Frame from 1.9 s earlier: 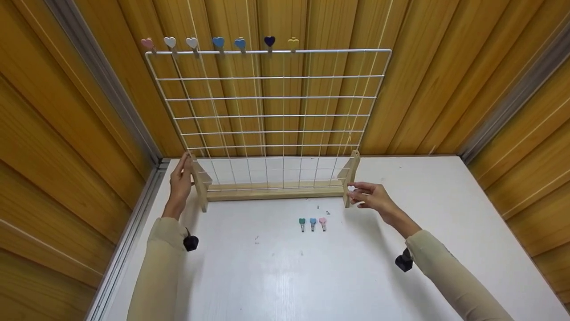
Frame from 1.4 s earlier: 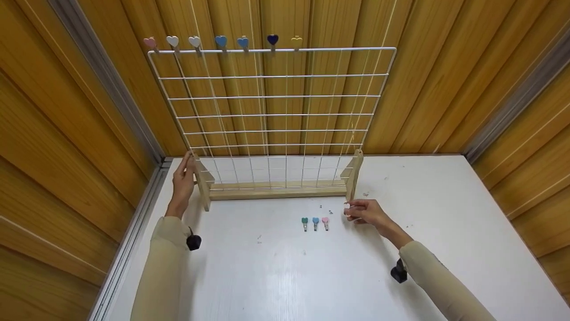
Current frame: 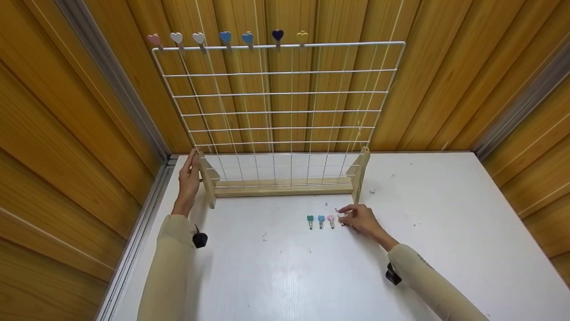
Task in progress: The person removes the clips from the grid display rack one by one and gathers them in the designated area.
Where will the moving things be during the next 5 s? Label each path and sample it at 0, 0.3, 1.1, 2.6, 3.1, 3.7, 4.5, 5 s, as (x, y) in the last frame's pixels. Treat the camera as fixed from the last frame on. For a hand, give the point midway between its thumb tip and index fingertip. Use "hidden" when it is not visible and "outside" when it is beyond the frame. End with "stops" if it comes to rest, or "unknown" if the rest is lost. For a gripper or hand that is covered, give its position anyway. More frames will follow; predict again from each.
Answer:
yellow heart clip: (303, 37) (303, 37) (303, 37) (303, 37) (301, 38) (304, 37) (329, 68) (348, 107)
right hand: (344, 219) (346, 217) (345, 176) (304, 45) (301, 39) (305, 34) (328, 69) (347, 111)

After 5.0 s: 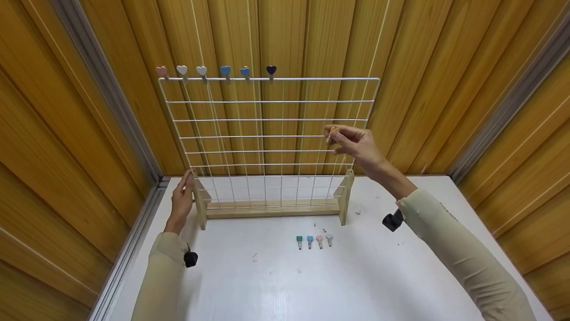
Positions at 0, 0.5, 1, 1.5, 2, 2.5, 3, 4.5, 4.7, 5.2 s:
yellow heart clip: (334, 132) (342, 169) (343, 208) (341, 224) (337, 235) stops
right hand: (332, 136) (342, 173) (345, 212) (343, 227) (340, 238) (340, 238) (341, 235) (326, 155) (320, 131) (295, 78)

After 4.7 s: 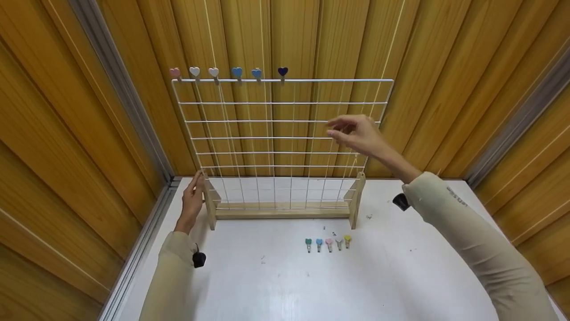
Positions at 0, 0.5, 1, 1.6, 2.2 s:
right hand: (331, 133) (306, 80) (283, 77) (283, 73) (286, 67)

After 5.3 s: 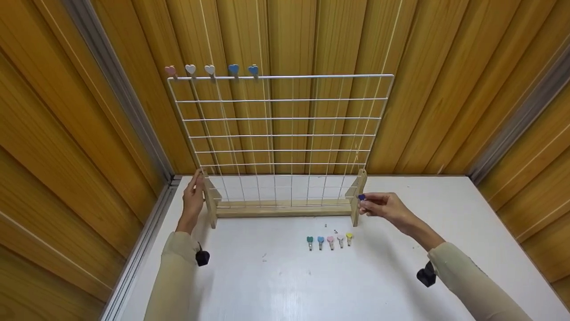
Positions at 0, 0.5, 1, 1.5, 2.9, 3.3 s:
navy heart clip: (362, 198) (360, 224) (360, 237) stops
right hand: (365, 204) (362, 229) (362, 241) (363, 240) (317, 140) (294, 94)

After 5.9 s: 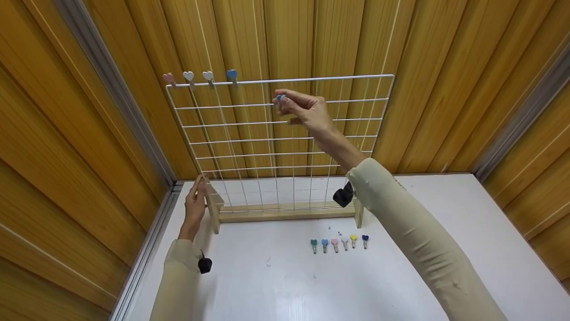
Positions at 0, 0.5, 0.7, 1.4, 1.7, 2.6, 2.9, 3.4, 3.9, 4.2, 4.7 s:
light blue heart clip: (280, 99) (304, 127) (314, 136) (341, 165) (354, 180) (383, 230) (378, 236) stops
right hand: (283, 99) (306, 126) (315, 136) (345, 168) (358, 184) (385, 234) (382, 237) (379, 240) (378, 236) (366, 222) (321, 192)

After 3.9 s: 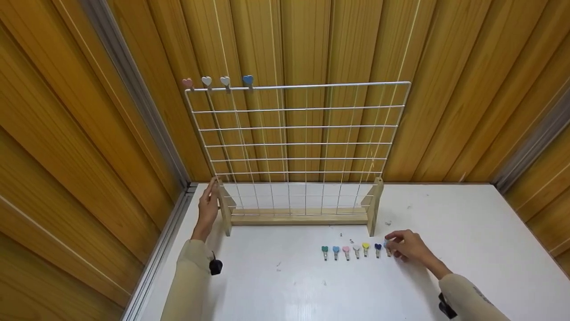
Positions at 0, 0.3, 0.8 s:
right hand: (391, 245) (379, 231) (333, 198)

